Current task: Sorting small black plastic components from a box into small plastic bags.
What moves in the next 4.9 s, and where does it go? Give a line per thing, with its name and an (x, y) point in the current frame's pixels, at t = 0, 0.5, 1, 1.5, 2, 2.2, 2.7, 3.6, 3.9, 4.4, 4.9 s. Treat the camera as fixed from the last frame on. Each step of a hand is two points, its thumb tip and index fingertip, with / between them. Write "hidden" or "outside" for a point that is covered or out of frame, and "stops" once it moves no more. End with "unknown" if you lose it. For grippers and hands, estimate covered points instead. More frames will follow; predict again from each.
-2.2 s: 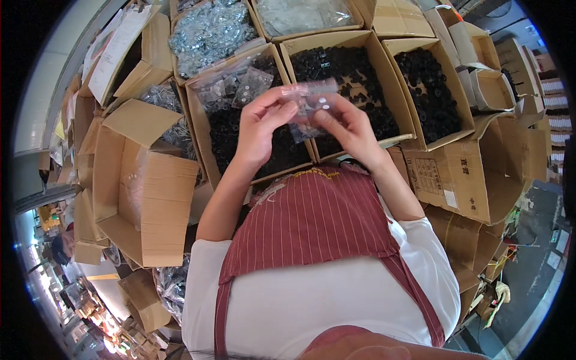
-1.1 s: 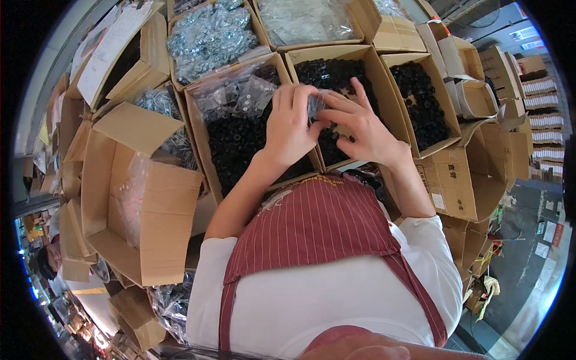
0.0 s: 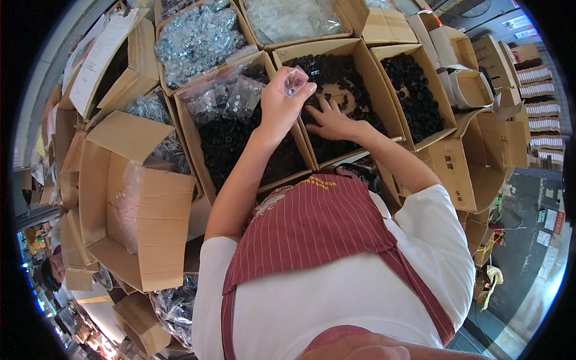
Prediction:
small clear zip bag with hardware: (294, 83) (306, 92) (305, 93) (309, 96) (317, 102) (324, 110) stops
left hand: (314, 86)/(304, 83) (323, 95)/(314, 92) (320, 94)/(316, 90) (322, 95)/(319, 92) (325, 102)/(321, 94) (336, 111)/(333, 102) (336, 116)/(340, 94) (338, 114)/(339, 99) (342, 116)/(343, 95) (344, 119)/(341, 111) (339, 116)/(338, 92)
right hand: (307, 133)/(307, 106) (335, 100)/(332, 103) (373, 74)/(341, 81) (365, 83)/(339, 87) (359, 90)/(339, 87) (351, 93)/(336, 95) (342, 97)/(325, 92) (355, 103)/(330, 81) (349, 115)/(317, 84) (353, 104)/(317, 83) (341, 112)/(317, 85)

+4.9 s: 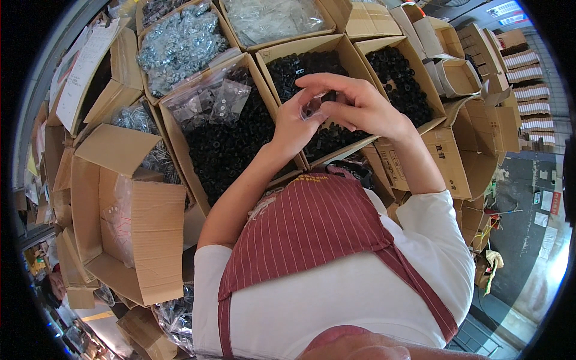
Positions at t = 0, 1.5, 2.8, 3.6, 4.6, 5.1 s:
small clear zip bag with hardware: (314, 107) (317, 114) (308, 91) (299, 86) (305, 90) (304, 92)
left hand: (326, 113)/(324, 89) (334, 112)/(330, 102) (312, 94)/(310, 72) (285, 79)/(285, 63) (293, 83)/(293, 67) (290, 80)/(291, 64)
right hand: (329, 109)/(302, 83) (329, 93)/(307, 81) (327, 98)/(323, 99) (328, 108)/(318, 90) (317, 103)/(312, 94) (329, 106)/(315, 92)

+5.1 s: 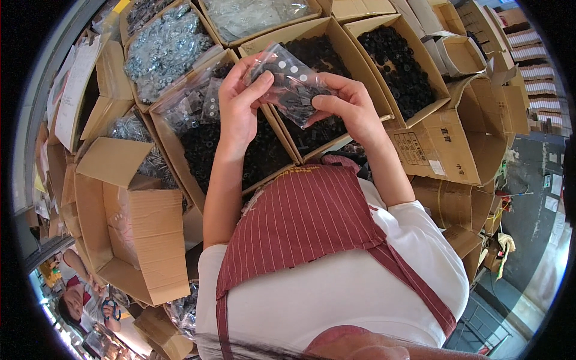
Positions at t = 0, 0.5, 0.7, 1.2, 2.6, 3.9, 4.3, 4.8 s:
small clear zip bag with hardware: (287, 85) (288, 86) (288, 85) (288, 81) (290, 78) (297, 77) (298, 74) (295, 80)
left hand: (270, 73)/(271, 56) (269, 72)/(271, 55) (270, 73)/(272, 56) (271, 73)/(269, 54) (271, 73)/(270, 52) (281, 79)/(281, 58) (274, 74)/(283, 56) (275, 73)/(281, 53)
right hand: (314, 97)/(299, 83) (308, 97)/(302, 91) (305, 99)/(302, 90) (296, 101)/(302, 86) (310, 104)/(303, 77) (309, 89)/(306, 82) (311, 85)/(308, 81) (315, 79)/(308, 73)

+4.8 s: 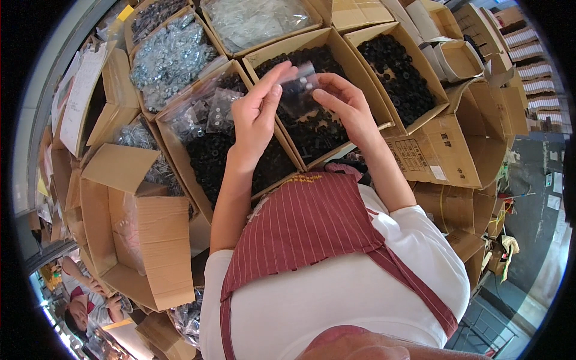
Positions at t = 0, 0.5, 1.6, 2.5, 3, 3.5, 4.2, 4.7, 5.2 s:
small clear zip bag with hardware: (298, 90) (305, 97) (290, 98) (281, 119) (275, 114) (285, 117) (307, 113) stops
handful of black plastic rings: hidden hidden hidden hidden (397, 76) (393, 70) (326, 95) (330, 99) (330, 94)
left hand: (279, 83)/(284, 64) (282, 87)/(286, 76) (297, 99)/(292, 81) (270, 87)/(278, 80) (272, 85)/(275, 78) (303, 100)/(301, 94) (330, 121)/(325, 100) (328, 120)/(322, 90) (326, 119)/(322, 96)
right hand: (318, 89)/(311, 83) (326, 85)/(319, 83) (325, 123)/(300, 112) (381, 93)/(389, 82) (393, 66)/(400, 71) (395, 56)/(381, 57) (314, 79)/(299, 86) (317, 74)/(292, 86) (324, 58)/(288, 84)

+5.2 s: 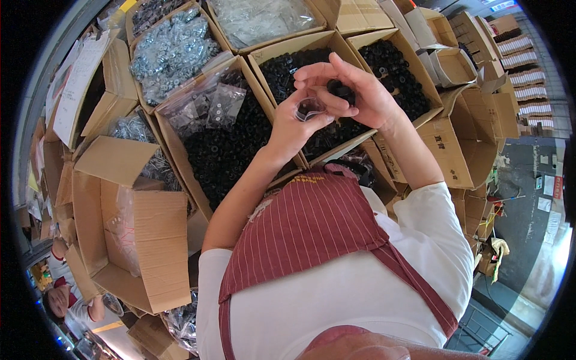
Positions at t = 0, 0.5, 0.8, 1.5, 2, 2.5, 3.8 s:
small clear zip bag with hardware: (310, 110) (316, 113) (314, 112) (318, 117) (319, 119) (329, 119) (333, 133)
handful of black plastic rings: (340, 92) (324, 77) (326, 78) (387, 85) hidden hidden hidden
left hand: (331, 117)/(328, 95) (334, 121)/(331, 103) (334, 117)/(329, 99) (334, 121)/(334, 107) (332, 130)/(339, 103) (318, 104)/(317, 99) (321, 108)/(325, 106)
right hand: (337, 57)/(299, 81) (338, 69)/(304, 59) (343, 86)/(303, 66) (390, 91)/(384, 77) (341, 122)/(340, 114) (344, 109)/(348, 103) (337, 126)/(329, 105)

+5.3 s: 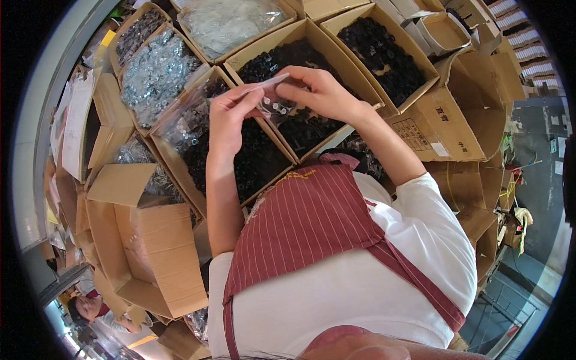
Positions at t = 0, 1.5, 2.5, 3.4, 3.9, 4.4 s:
small clear zip bag with hardware: (275, 99) (276, 101) (282, 99) (264, 103) (255, 105) (255, 106)
left hand: (258, 91)/(267, 87) (295, 101)/(278, 89) (288, 99)/(283, 79) (296, 116)/(303, 96) (259, 85)/(256, 78) (250, 83)/(250, 78)
right hand: (280, 93)/(272, 79) (304, 103)/(283, 100) (312, 123)/(284, 116) (314, 139)/(301, 131) (310, 97)/(311, 88) (306, 140)/(308, 114)

